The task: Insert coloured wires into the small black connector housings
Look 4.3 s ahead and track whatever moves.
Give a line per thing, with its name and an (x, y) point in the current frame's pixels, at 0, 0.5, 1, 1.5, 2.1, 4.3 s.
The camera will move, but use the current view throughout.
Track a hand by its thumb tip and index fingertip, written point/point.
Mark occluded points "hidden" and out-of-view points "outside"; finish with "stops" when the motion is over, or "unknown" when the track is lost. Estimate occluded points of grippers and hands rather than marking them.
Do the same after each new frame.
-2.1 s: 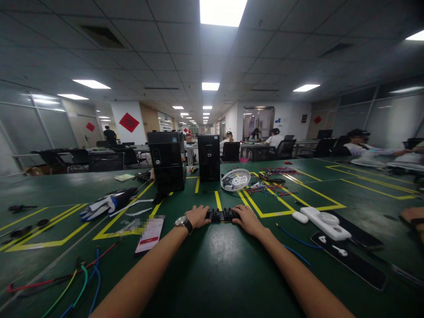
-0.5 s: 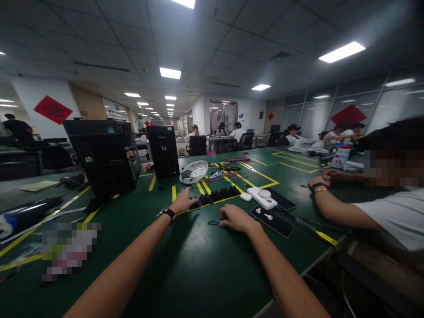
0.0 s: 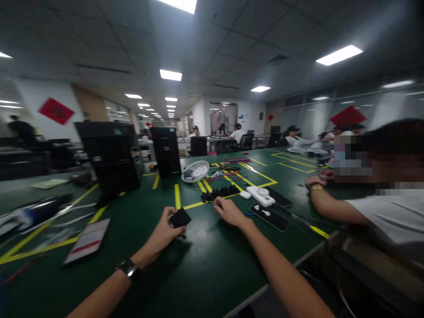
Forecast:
black connector housing: (180, 218) (154, 218) (154, 218) (154, 219) (149, 221) (140, 214)
blue wire: (246, 215) (161, 208) (155, 220) hidden hidden hidden
left hand: (184, 225)/(175, 213) (152, 222)/(146, 211) (146, 221)/(141, 213) (150, 224)/(150, 211) (152, 219)/(149, 210) (146, 223)/(149, 216)
right hand: (213, 207)/(212, 207) (164, 211)/(163, 213) (157, 220)/(157, 231) (157, 222)/(158, 234) (152, 228)/(152, 240) (170, 200)/(174, 193)

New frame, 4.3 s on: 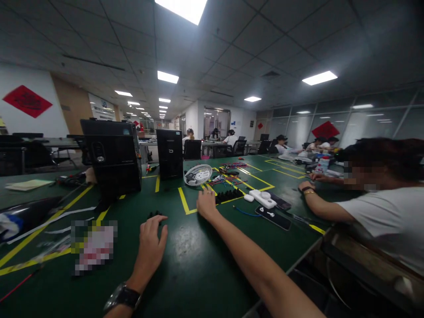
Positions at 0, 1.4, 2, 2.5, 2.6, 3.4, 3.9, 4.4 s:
blue wire: (245, 213) (226, 212) (167, 223) hidden hidden hidden (194, 249) hidden
left hand: (168, 226)/(169, 219) (163, 223)/(173, 215) (158, 217)/(167, 216) (156, 219)/(165, 215) (155, 220)/(166, 216) (158, 221)/(172, 219) (162, 219)/(171, 220) (154, 225)/(162, 220)
right hand: (186, 203)/(188, 196) (224, 210)/(222, 212) (166, 224)/(171, 229) (165, 223)/(172, 228) (165, 224)/(172, 229) (166, 228)/(179, 231) (170, 224)/(180, 230) (166, 226)/(173, 234)

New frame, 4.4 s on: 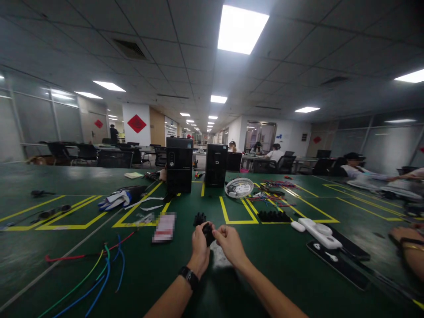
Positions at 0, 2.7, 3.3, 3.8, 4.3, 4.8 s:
black connector housing: (208, 233) (211, 221) stops
red wire: (83, 256) hidden hidden hidden (246, 213) (285, 253)
bunch of blue wires: (110, 267) (110, 267) (100, 248) (114, 248) (118, 254) (123, 261)
left hand: (204, 224)/(210, 222) (73, 273)/(78, 274) unknown
right hand: (214, 228)/(218, 237) (129, 251)/(136, 243) (84, 271)/(106, 256) (114, 261)/(122, 258) unknown

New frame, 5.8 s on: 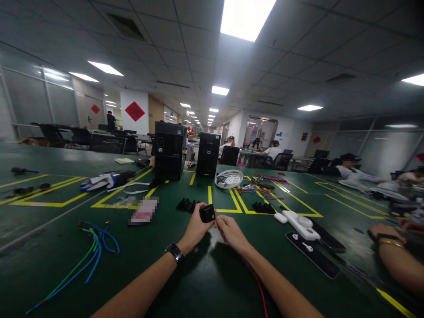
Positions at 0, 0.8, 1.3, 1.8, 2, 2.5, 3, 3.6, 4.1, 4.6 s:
black connector housing: (207, 213) (208, 214) (201, 208) (202, 209) (203, 209) (205, 211) (206, 212) (209, 216) (205, 219) (201, 214)
red wire: (260, 287) (262, 234) (263, 203) (231, 218) (232, 219) (235, 220) (236, 221) (243, 224) (241, 224) (239, 227)
left hand: (216, 220)/(209, 207) (210, 217)/(210, 205) (199, 205)/(200, 199) (198, 201)/(205, 198) (200, 202)/(208, 198) (203, 205)/(209, 200) (205, 209)/(211, 202) (206, 209)/(214, 204) (206, 207)/(213, 209) (197, 204)/(204, 206)
right hand: (216, 217)/(216, 227) (219, 217)/(220, 224) (235, 191)/(237, 203) (211, 207)/(212, 222) (212, 208)/(211, 224) (213, 210)/(213, 224) (213, 210)/(214, 226) (214, 211)/(220, 226) (212, 215)/(216, 234) (205, 216)/(207, 229)

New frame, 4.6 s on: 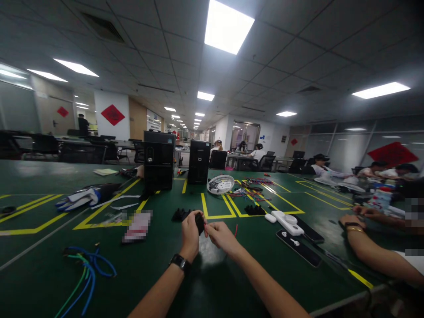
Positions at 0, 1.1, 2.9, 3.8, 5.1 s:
black connector housing: (199, 223) (206, 238) (209, 248) (201, 219) (189, 215)
black connector housing: hidden hidden hidden (252, 209) (197, 233)
red wire: (235, 231) outside (43, 269) stops
green wire: (76, 287) (76, 287) (250, 231) (263, 252) (260, 253)
bunch of blue wires: (91, 269) (91, 269) (258, 230) (267, 249) (267, 249)
left hand: (195, 214)/(201, 215) (204, 219)/(209, 225) (210, 223)/(213, 230) (205, 224)/(210, 217) (197, 224)/(198, 219)
right hand: (204, 226)/(206, 238) (57, 213)/(42, 225) (236, 207)/(237, 209) (259, 212)/(252, 205) (241, 225)/(242, 227)

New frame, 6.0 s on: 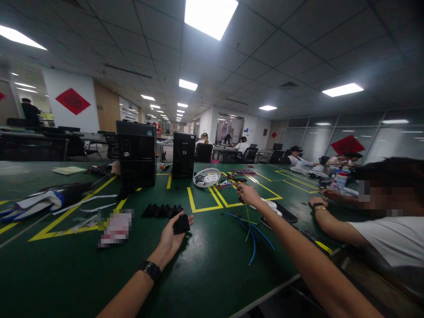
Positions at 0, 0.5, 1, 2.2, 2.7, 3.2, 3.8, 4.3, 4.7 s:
black connector housing: (182, 224) (178, 221) (172, 220) (175, 220) (179, 222) (167, 219) (143, 209) (137, 215) (180, 223)
green wire: (248, 216) (243, 220) (207, 221) (212, 222) (218, 223) (212, 226) (209, 234) hidden hidden
left hand: (180, 217)/(183, 213) (175, 211)/(179, 210) (170, 212)/(178, 207) (174, 215)/(179, 209) (181, 213)/(186, 211) (165, 211)/(171, 213) (138, 199)/(146, 196) unknown
right hand: (239, 193)/(237, 191) (188, 205)/(189, 209) (180, 214)/(181, 221) (182, 216)/(186, 221) (182, 219)/(184, 223) (177, 223)/(177, 233) (180, 226)/(179, 233) (145, 200)/(141, 193) (186, 231)/(182, 213)

